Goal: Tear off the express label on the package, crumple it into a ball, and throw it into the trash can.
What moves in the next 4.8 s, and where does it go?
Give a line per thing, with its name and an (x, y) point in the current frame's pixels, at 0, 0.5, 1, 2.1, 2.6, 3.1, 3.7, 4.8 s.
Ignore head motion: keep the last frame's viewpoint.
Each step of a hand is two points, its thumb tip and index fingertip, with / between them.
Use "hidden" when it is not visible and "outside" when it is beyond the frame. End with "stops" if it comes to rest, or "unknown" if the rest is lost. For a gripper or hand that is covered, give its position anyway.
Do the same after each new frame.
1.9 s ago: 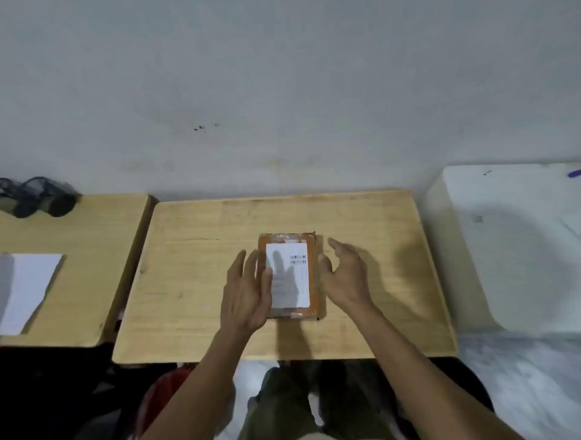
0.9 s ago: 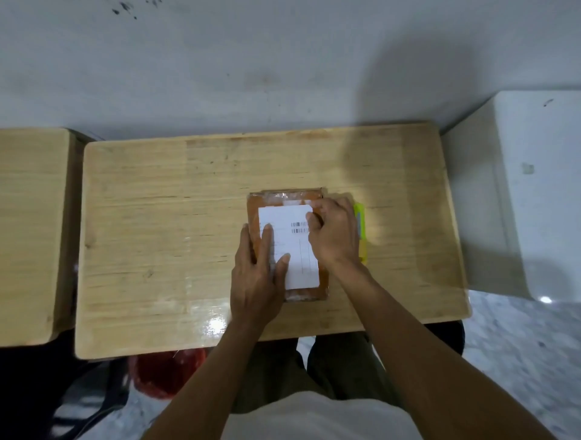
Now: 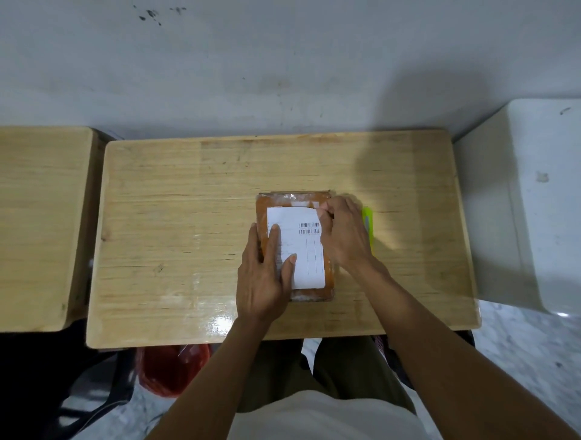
white shipping label: (297, 247) (297, 245) (299, 246) (301, 251) (301, 251) (298, 258) (301, 256) (300, 262)
left hand: (291, 256)/(272, 224) (293, 250)/(275, 217) (295, 249)/(277, 217) (297, 251)/(280, 217) (290, 263)/(270, 231) (289, 263)/(265, 229) (295, 262)/(268, 228) (314, 276)/(262, 231)
right hand: (322, 211)/(322, 213) (322, 213)/(321, 220) (317, 219)/(321, 219) (313, 234)/(310, 237) (317, 225)/(317, 230) (312, 235)/(316, 243) (321, 240)/(320, 246) (321, 248)/(315, 249)

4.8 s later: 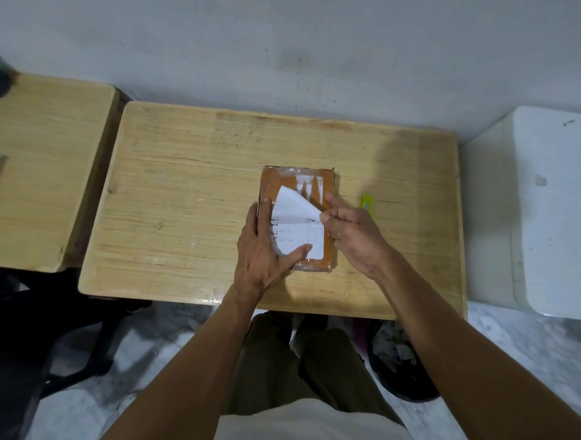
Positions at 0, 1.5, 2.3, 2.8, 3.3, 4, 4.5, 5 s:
white shipping label: (298, 227) (407, 206) (437, 198) (430, 192) (540, 228) (551, 224) (494, 367) (522, 412)
left hand: (309, 246)/(265, 198) (388, 216)/(392, 177) (448, 169)/(444, 169) (425, 159)/(442, 147) (561, 202)/(565, 189) outside (523, 347)/(512, 346) (548, 399)/(537, 403)
right hand: (319, 216)/(313, 217) (439, 216)/(451, 178) (498, 170)/(477, 180) outside outside/(577, 197) outside outside outside

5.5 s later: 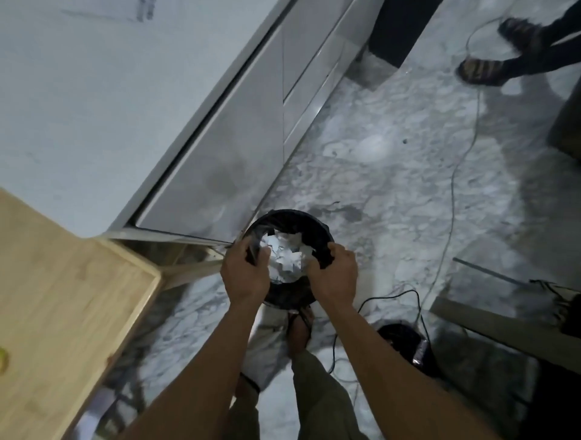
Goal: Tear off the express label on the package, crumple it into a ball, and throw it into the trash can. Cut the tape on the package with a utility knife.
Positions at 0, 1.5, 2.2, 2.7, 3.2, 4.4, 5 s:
left hand: (268, 246)/(259, 245) outside outside outside outside outside outside
right hand: (312, 256)/(328, 246) outside outside outside outside outside outside

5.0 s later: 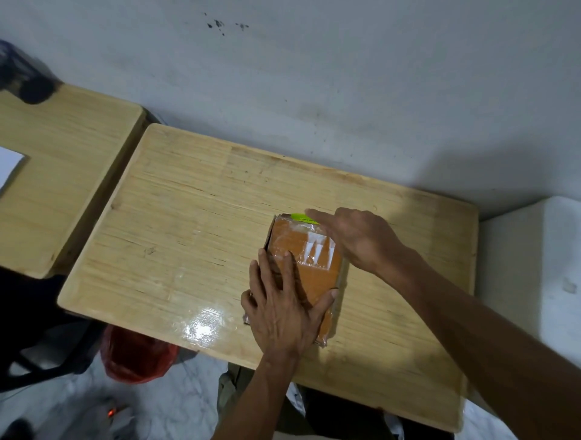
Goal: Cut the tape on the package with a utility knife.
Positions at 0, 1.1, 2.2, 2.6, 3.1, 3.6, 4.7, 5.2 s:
brown cardboard box: (298, 277) (300, 278) (307, 280) (297, 283) (297, 290) (313, 291) (318, 286) (318, 286)
yellow-green utility knife: (310, 220) (354, 232) (366, 301) (327, 320) (352, 279) (355, 252) (382, 301) (377, 300)
left hand: (333, 290)/(285, 254) (331, 290)/(285, 254) (317, 277)/(287, 236) (312, 251)/(311, 217) (279, 284)/(269, 236) (297, 306)/(264, 261) (329, 277)/(308, 235) (329, 278)/(309, 235)
right hand: (331, 223)/(307, 199) (375, 237)/(353, 213) (361, 308)/(354, 308) (318, 326)/(316, 323) (347, 287)/(344, 293) (353, 260)/(354, 267) (377, 312)/(382, 293) (366, 319)/(381, 296)

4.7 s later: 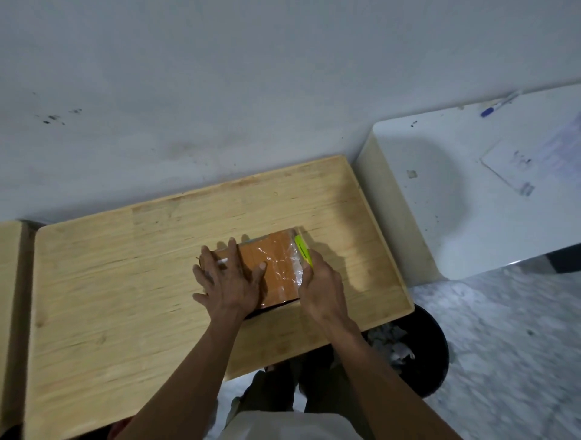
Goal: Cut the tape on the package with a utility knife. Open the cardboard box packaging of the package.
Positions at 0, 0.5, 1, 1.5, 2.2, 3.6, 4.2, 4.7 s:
brown cardboard box: (259, 272) (258, 272) (257, 271) (258, 271) (259, 274) (263, 277) (264, 281) (259, 285)
yellow-green utility knife: (305, 252) (302, 254) (305, 258) (305, 255) (311, 282) (349, 256) (337, 250) (338, 260)
left hand: (264, 261)/(232, 241) (264, 262)/(233, 240) (266, 262)/(233, 240) (265, 264)/(231, 240) (264, 266)/(232, 239) (266, 272)/(235, 240) (265, 279)/(235, 246) (243, 301)/(214, 279)
right hand: (306, 262)/(304, 248) (303, 272)/(305, 250) (304, 282)/(313, 254) (310, 279)/(313, 251) (318, 303)/(320, 278) (347, 268)/(349, 244) (349, 258)/(348, 263) (299, 276)/(300, 270)

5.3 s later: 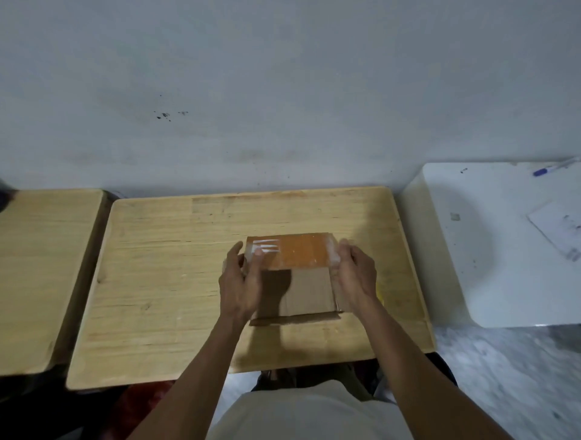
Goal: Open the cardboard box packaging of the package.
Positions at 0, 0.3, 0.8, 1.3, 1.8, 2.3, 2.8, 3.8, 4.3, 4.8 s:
brown cardboard box: (294, 281) (293, 257) (289, 262) (287, 279) (288, 278) (288, 276) stops
left hand: (258, 251)/(243, 242) (266, 218)/(241, 210) (289, 285)/(276, 258) (280, 322)/(263, 290) (267, 309)/(234, 287) (261, 301)/(225, 288) (238, 296)/(216, 291) (242, 294)/(221, 290) (258, 309)/(221, 286) (263, 312)/(227, 287)
right hand: (345, 241)/(336, 262) (337, 193)/(322, 216) (310, 274)/(313, 260) (305, 320)/(312, 293) (321, 307)/(330, 285) (347, 282)/(360, 276) (358, 284)/(362, 278) (357, 297)/(366, 290) (352, 297)/(359, 294) (352, 300)/(366, 297)

